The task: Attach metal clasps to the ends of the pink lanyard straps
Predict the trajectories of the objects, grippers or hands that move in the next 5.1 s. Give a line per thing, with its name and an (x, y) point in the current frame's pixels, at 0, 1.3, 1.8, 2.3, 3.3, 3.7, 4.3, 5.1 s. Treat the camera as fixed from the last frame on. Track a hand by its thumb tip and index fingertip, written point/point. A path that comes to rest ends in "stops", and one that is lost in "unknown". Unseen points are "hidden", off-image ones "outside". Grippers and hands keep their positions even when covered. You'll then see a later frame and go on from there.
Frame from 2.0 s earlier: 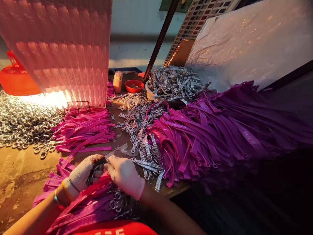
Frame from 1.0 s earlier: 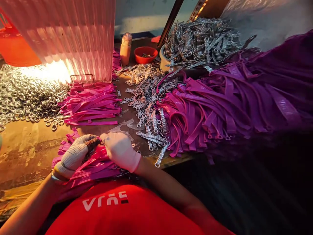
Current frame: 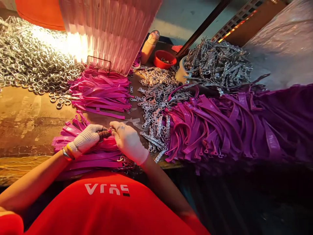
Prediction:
bunch of metal swivel hooks: hidden hidden hidden (97, 140) (97, 153) hidden hidden hidden
pink lanyard strap: (93, 145) (99, 142) (99, 143) hidden hidden hidden hidden hidden
pink lanyard strap: hidden hidden hidden hidden (98, 111) (98, 111) (100, 109) (100, 141)
metal clasp: hidden hidden hidden (109, 136) (111, 139) (109, 137) (129, 121) (112, 130)
left hand: (111, 133)/(107, 139) (113, 136)/(109, 140) (112, 134)/(111, 136) (106, 129)/(109, 126) (111, 138)/(110, 145) (108, 133)/(104, 141) (124, 118)/(121, 121) (109, 127)/(103, 139)
right hand: (113, 132)/(111, 124) (113, 138)/(115, 133) (110, 142)/(115, 139) (147, 123)/(143, 123) (114, 137)/(110, 130) (115, 135)/(111, 129) (134, 119)/(130, 126) (116, 132)/(112, 130)

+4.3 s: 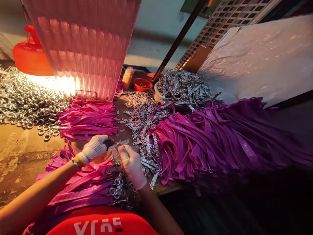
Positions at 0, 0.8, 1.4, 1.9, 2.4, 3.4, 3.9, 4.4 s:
bunch of metal swivel hooks: hidden hidden hidden hidden (83, 176) (91, 180) hidden hidden
pink lanyard strap: (88, 140) (87, 176) (85, 191) (84, 182) hidden hidden hidden hidden
pink lanyard strap: hidden hidden hidden hidden hidden hidden (91, 131) (88, 177)
metal clasp: (116, 149) (100, 161) (101, 171) (101, 176) hidden hidden hidden hidden
metal clasp: hidden hidden hidden hidden (90, 167) (103, 167) (118, 154) (102, 161)
left hand: (113, 145)/(109, 149) (96, 158)/(91, 172) (101, 175)/(96, 181) (82, 175)/(87, 177) (91, 157)/(97, 163) (103, 161)/(98, 171) (109, 135)/(110, 133) (101, 158)/(96, 168)
right hand: (120, 147)/(118, 154) (104, 163)/(100, 160) (103, 174)/(103, 166) (98, 179)/(106, 173) (137, 143)/(136, 143) (101, 170)/(102, 169) (119, 155)/(114, 153) (107, 163)/(103, 159)

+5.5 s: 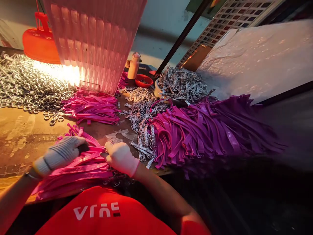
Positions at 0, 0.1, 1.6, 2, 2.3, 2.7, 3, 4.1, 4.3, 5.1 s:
pink lanyard strap: (88, 153) (81, 153) hidden hidden hidden hidden hidden hidden hidden hidden
pink lanyard strap: hidden hidden hidden hidden hidden (95, 118) (101, 121) (94, 161) (92, 166) (85, 154)
metal clasp: hidden hidden (97, 146) (100, 150) (101, 149) (118, 136) (121, 133) (104, 148) (104, 154) hidden
right hand: (102, 155)/(108, 152) (109, 150)/(113, 149) (100, 150)/(97, 143) (102, 149)/(98, 141) (101, 151)/(105, 155) (118, 136)/(116, 142) (120, 136)/(115, 133) (105, 151)/(102, 142) (104, 156)/(107, 151) (122, 129)/(123, 128)

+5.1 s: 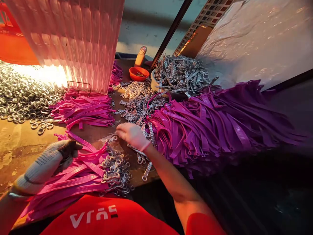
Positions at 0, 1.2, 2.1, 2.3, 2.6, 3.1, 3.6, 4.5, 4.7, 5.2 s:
bunch of metal swivel hooks: hidden (86, 172) (70, 187) (76, 182) (74, 181) hidden hidden hidden hidden (75, 170)
pink lanyard strap: hidden hidden hidden hidden hidden hidden hidden (95, 134) (86, 144) (82, 163)
metal clasp: hidden (92, 151) (97, 154) (86, 164) (86, 159) (91, 158) (109, 137) (99, 139) (96, 140) (89, 151)
left hand: (75, 144)/(79, 145) (94, 154)/(98, 153) (85, 163)/(83, 175) (85, 160)/(89, 166) (87, 162)/(83, 176) (89, 159)/(86, 166) (106, 134)/(105, 139) (91, 136)/(93, 137) (91, 145)/(95, 138) (85, 147)/(89, 151)
right hand: (116, 132)/(118, 131) (89, 160)/(87, 149) (98, 153)/(96, 148) (89, 166)/(84, 161) (88, 160)/(82, 158) (91, 158)/(88, 158) (108, 139)/(109, 148) unknown

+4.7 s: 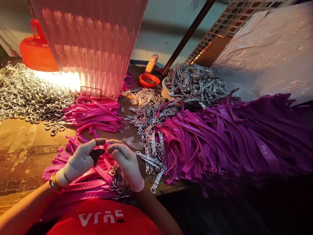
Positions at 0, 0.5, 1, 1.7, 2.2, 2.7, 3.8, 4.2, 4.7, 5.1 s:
bunch of metal swivel hooks: hidden (86, 174) hidden hidden hidden hidden (85, 177) (86, 179) (87, 182) (86, 185)
pink lanyard strap: (98, 149) (93, 168) (93, 168) (96, 169) (92, 178) (91, 156) hidden hidden hidden hidden
metal clasp: (108, 146) (100, 156) (101, 152) (104, 157) (104, 166) (117, 157) hidden hidden hidden hidden
metal clasp: hidden hidden hidden hidden hidden hidden (95, 162) (102, 163) (100, 166) (102, 167)
left hand: (102, 151)/(106, 143) (97, 152)/(99, 157) (101, 152)/(101, 156) (101, 162)/(101, 167) (100, 167)/(102, 171) (70, 155)/(75, 151) (97, 160)/(94, 169) (99, 163)/(100, 165) (103, 165)/(100, 167) (104, 163)/(100, 169)
right hand: (113, 150)/(108, 151) (107, 160)/(100, 155) (105, 160)/(103, 156) (109, 158)/(105, 152) (104, 170)/(110, 165) (111, 165)/(120, 161) (103, 165)/(96, 160) (103, 164)/(100, 162) (104, 170)/(103, 163) (105, 168)/(106, 166)

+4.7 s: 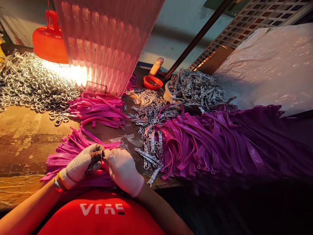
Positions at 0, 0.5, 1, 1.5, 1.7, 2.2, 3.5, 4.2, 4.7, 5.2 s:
bunch of metal swivel hooks: (91, 168) (91, 170) (103, 162) (95, 165) (91, 166) (82, 169) hidden hidden hidden hidden
pink lanyard strap: hidden hidden hidden (107, 113) (120, 111) (111, 154) (94, 155) (101, 149) (94, 166) (96, 158)
metal clasp: (103, 155) (106, 156) (117, 156) (127, 139) (136, 137) (106, 159) (101, 160) (104, 157) (101, 162) (106, 157)
left hand: (107, 154)/(103, 156) (109, 151)/(104, 157) (118, 146)/(111, 152) (130, 117)/(129, 116) (127, 131)/(132, 127) (99, 145)/(101, 148) (95, 156)/(91, 164) (97, 170)/(100, 169) (99, 165)/(100, 169) unknown
right hand: (106, 160)/(105, 153) (108, 158)/(109, 156) (115, 154)/(118, 158) (131, 142)/(126, 145) (138, 136)/(129, 142) (109, 159)/(109, 169) (104, 162)/(98, 157) (105, 158)/(104, 155) (103, 164)/(106, 160) (101, 162)/(109, 158)

